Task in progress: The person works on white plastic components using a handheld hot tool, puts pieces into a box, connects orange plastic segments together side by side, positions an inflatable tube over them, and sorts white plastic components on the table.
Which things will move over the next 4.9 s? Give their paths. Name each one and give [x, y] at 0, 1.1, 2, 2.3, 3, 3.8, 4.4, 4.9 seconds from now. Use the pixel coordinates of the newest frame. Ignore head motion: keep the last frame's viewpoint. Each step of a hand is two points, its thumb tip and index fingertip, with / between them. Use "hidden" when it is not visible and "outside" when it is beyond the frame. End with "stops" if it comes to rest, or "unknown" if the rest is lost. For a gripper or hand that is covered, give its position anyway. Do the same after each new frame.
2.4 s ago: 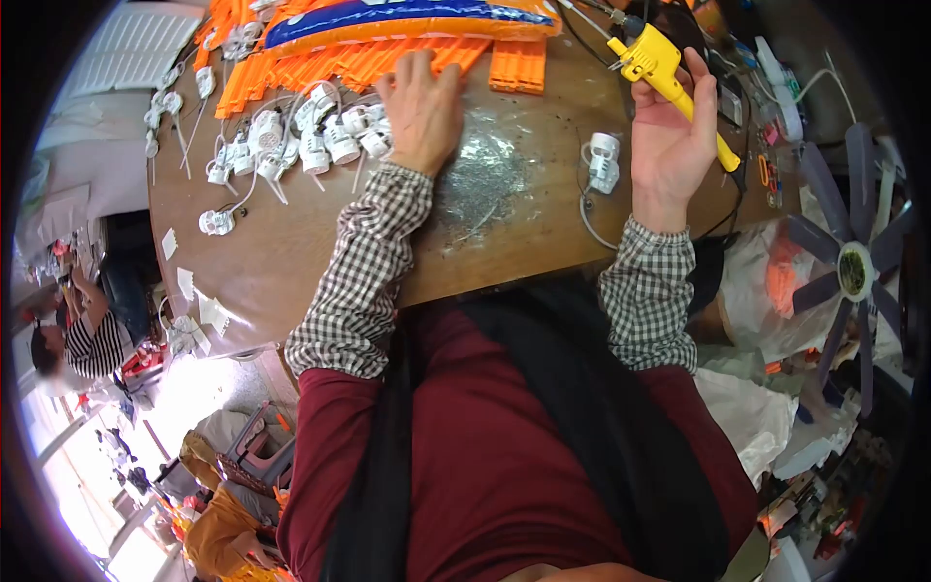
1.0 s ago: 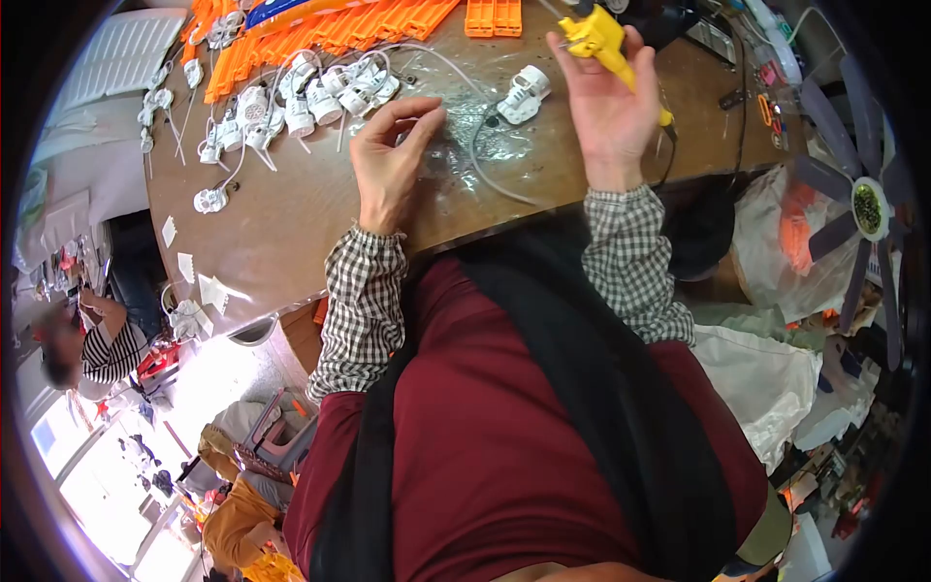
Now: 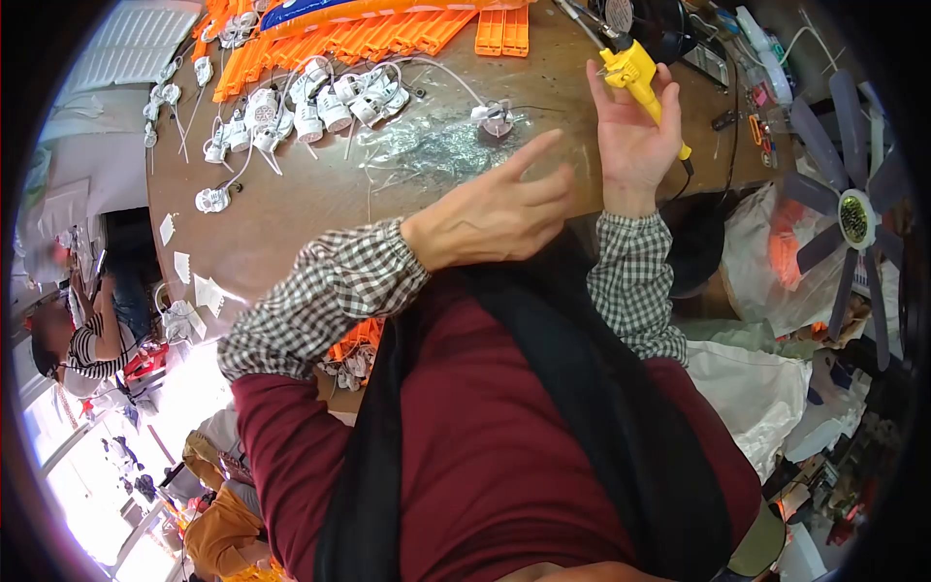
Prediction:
yellow soldering iron: [636, 77] [615, 71] [582, 67] [536, 83] [504, 90] [506, 88] [605, 68] [580, 73]
white plastic component with wires: [496, 118] hidden [453, 140] [455, 140] [437, 142] [434, 137] [477, 110] [479, 111]
left hand: [531, 223]/[554, 205] [470, 145]/[462, 143] [418, 106]/[429, 94] [416, 130]/[423, 119] [385, 157]/[394, 141] [412, 117]/[419, 99] [484, 52]/[481, 62] [487, 59]/[482, 68]
right hand: [676, 89]/[659, 68] [658, 83]/[638, 64] [625, 72]/[605, 55] [579, 81]/[557, 67] [552, 84]/[525, 73] [557, 82]/[531, 70] [640, 66]/[612, 49] [590, 67]/[589, 75]

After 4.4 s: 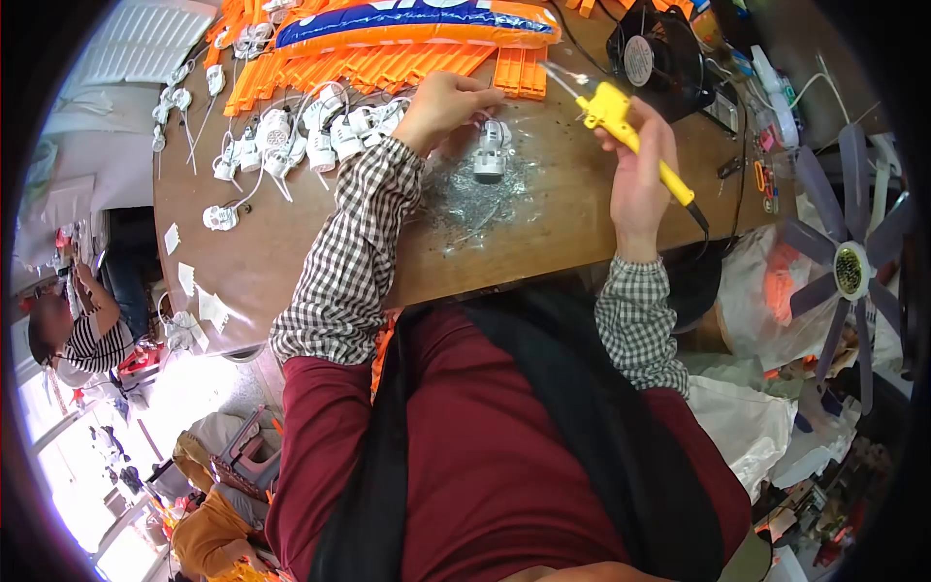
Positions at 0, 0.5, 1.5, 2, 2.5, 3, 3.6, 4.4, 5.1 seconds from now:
yellow soldering iron: [621, 124] [596, 128] [616, 120] [589, 114] [580, 119] [585, 113] [634, 122] [606, 75] [573, 55]
left hand: [501, 94]/[497, 102] [504, 100]/[498, 108] [501, 101]/[495, 109] [491, 100]/[486, 104] [489, 102]/[486, 103] [488, 101]/[485, 105] [492, 103]/[483, 107] [487, 94]/[481, 72] [516, 103]/[525, 90]
right hand: [655, 125]/[629, 103] [607, 124]/[604, 131] [642, 117]/[626, 97] [605, 108]/[592, 102] [583, 112]/[590, 124] [598, 109]/[590, 105] [668, 125]/[653, 101] [654, 87]/[628, 63] [615, 60]/[588, 45]

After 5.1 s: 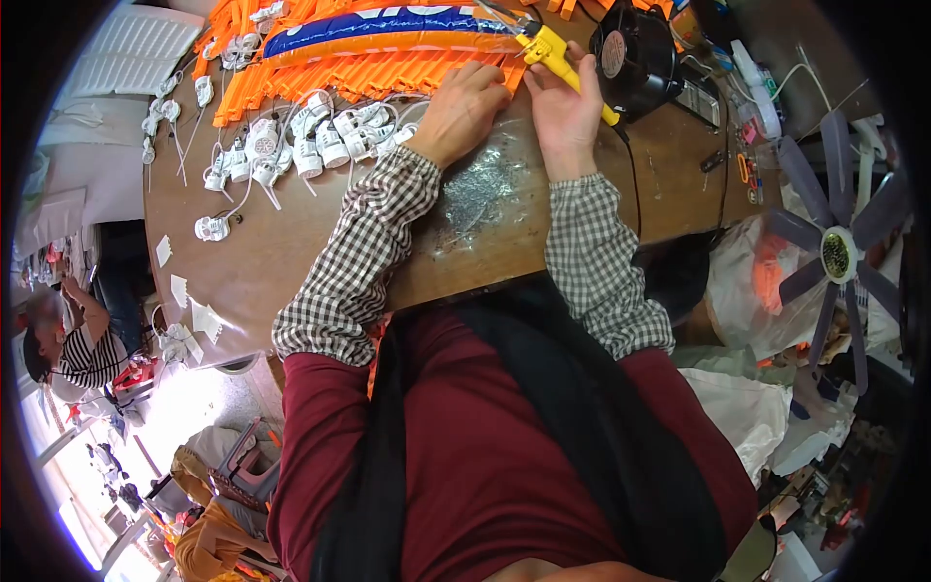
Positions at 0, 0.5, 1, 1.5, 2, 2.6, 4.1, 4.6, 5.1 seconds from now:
yellow soldering iron: [554, 57] [553, 37] [556, 42] [596, 96] [653, 130] [651, 135] [588, 125] [576, 120] [603, 113]
white plastic component with wires: [212, 228] [212, 228] [220, 227] [346, 213] [491, 157] [492, 162] [474, 159] stops
left hand: [499, 107]/[508, 93] [252, 212]/[242, 205] [203, 243]/[197, 216] [344, 252]/[341, 210] [466, 169]/[507, 136] [529, 206]/[517, 194] [494, 102]/[485, 102] [489, 102]/[480, 105] [487, 102]/[478, 104]
right hand: [594, 61]/[568, 47] [584, 38]/[562, 26] [601, 48]/[577, 29] [647, 107]/[615, 78] [697, 150]/[677, 121] [694, 151]/[674, 124] [608, 122]/[594, 110] [588, 114]/[585, 122] [623, 109]/[613, 94]

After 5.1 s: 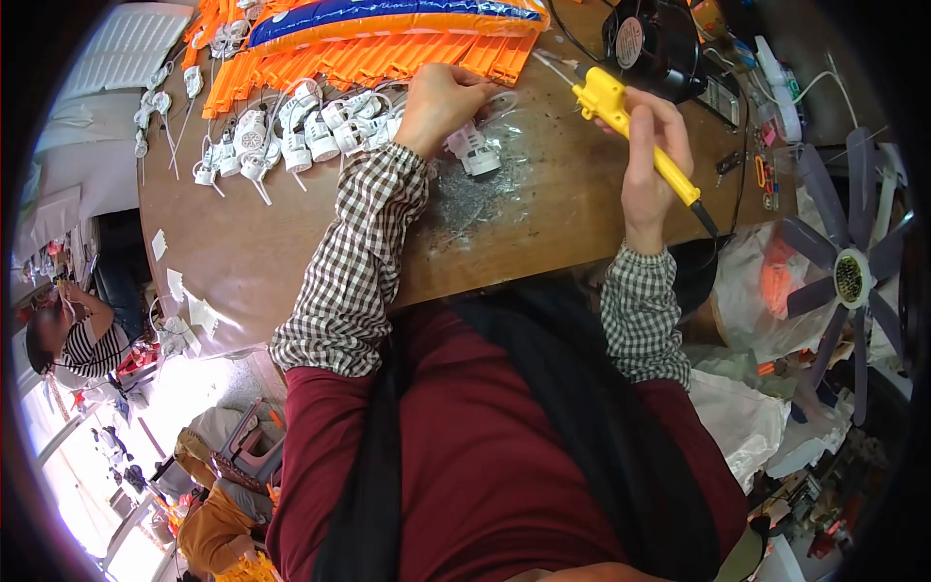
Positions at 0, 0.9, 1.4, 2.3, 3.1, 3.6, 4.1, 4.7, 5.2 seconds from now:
yellow soldering iron: [617, 111] [586, 121] [620, 109] [581, 111] [591, 108] [733, 177] [712, 143] stops
orange and blue inflatable tube: [396, 17] [396, 17] [396, 17] [396, 17] [396, 17] [396, 17] [396, 17] [385, 19] [371, 9]
left hand: [489, 89]/[479, 91] [491, 87]/[479, 92] [491, 88]/[479, 92] [485, 84]/[478, 93] [486, 85]/[480, 94] [484, 79]/[475, 96] [489, 84]/[478, 97] [488, 89]/[480, 100] [290, 54]/[276, 51]
right hand: [639, 108]/[629, 90] [598, 112]/[592, 109] [649, 113]/[642, 81] [591, 104]/[589, 109] [614, 109]/[601, 96] [754, 202]/[746, 174] [616, 110]/[613, 89] [513, 39]/outside [509, 34]/outside

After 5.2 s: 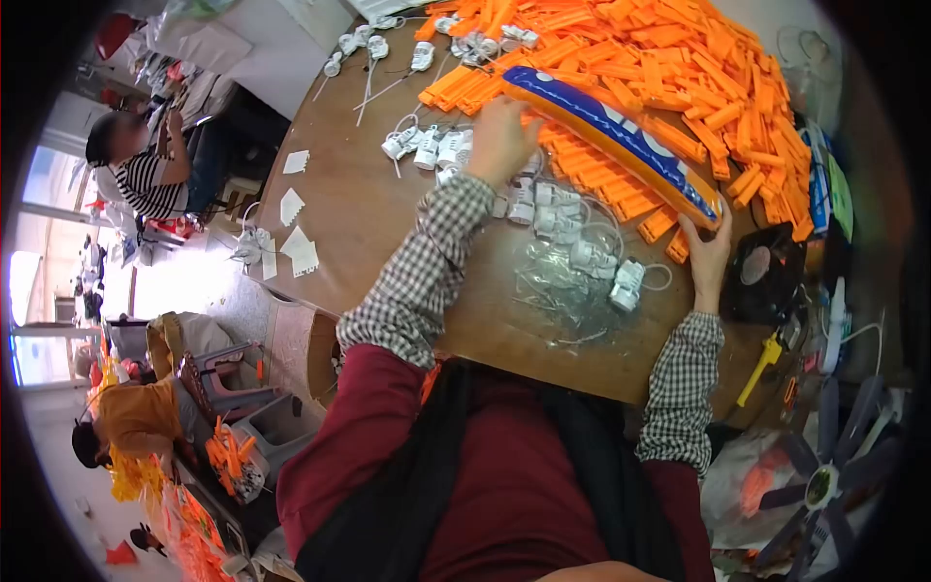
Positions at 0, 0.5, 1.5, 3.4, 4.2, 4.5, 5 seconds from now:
bunch of wired orange plastic segments: [579, 163] [588, 174] [583, 188] [292, 405] [383, 327] [411, 311] [397, 351]
left hand: [547, 122]/[534, 107] [536, 151]/[518, 129] [517, 115]/[493, 115] [245, 365]/[239, 331] [367, 324]/[368, 308] [375, 272]/[376, 266] [321, 357]/[321, 354]
right hand: [687, 216]/[717, 197] [711, 176]/[707, 189] [656, 217]/[685, 213] [273, 385]/[240, 390] [386, 327]/[391, 314] [432, 313]/[445, 299] outside

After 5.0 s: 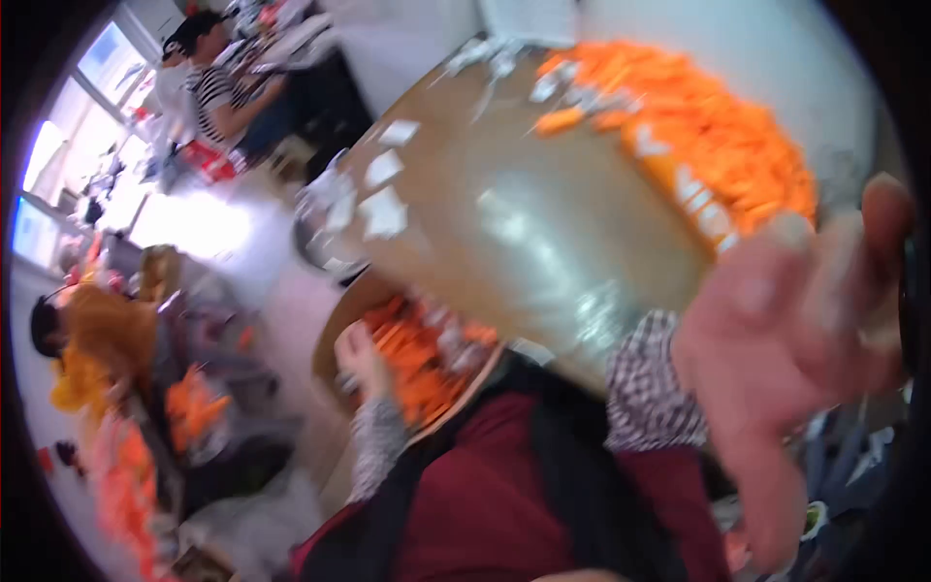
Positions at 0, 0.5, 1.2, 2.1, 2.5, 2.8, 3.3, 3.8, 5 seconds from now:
orange plastic segment: hidden hidden hidden [546, 131] [518, 167] stops
orange plastic segment: hidden hidden hidden [598, 138] [587, 131] [625, 153] [681, 300] stops
orange plastic segment: hidden hidden hidden [585, 119] [565, 122] [581, 130] [658, 245] hidden [660, 272]
orange plastic segment: hidden hidden hidden [555, 105] [529, 126] [571, 182] [637, 292] [617, 302] [617, 302]
orange plastic segment: hidden hidden hidden hidden [579, 111] [579, 111] [579, 111] [561, 103] hidden
cluster of white plastic components: hidden [831, 76] [641, 85] [566, 160] [563, 191] stops
left hand: [362, 325]/[361, 323] [461, 195]/[458, 184] [633, 105]/[623, 74] [577, 125]/[557, 114] [562, 130]/[553, 120] [571, 146]/[573, 124] [636, 292]/[656, 256] [623, 245]/[633, 213] [618, 258]/[624, 247]

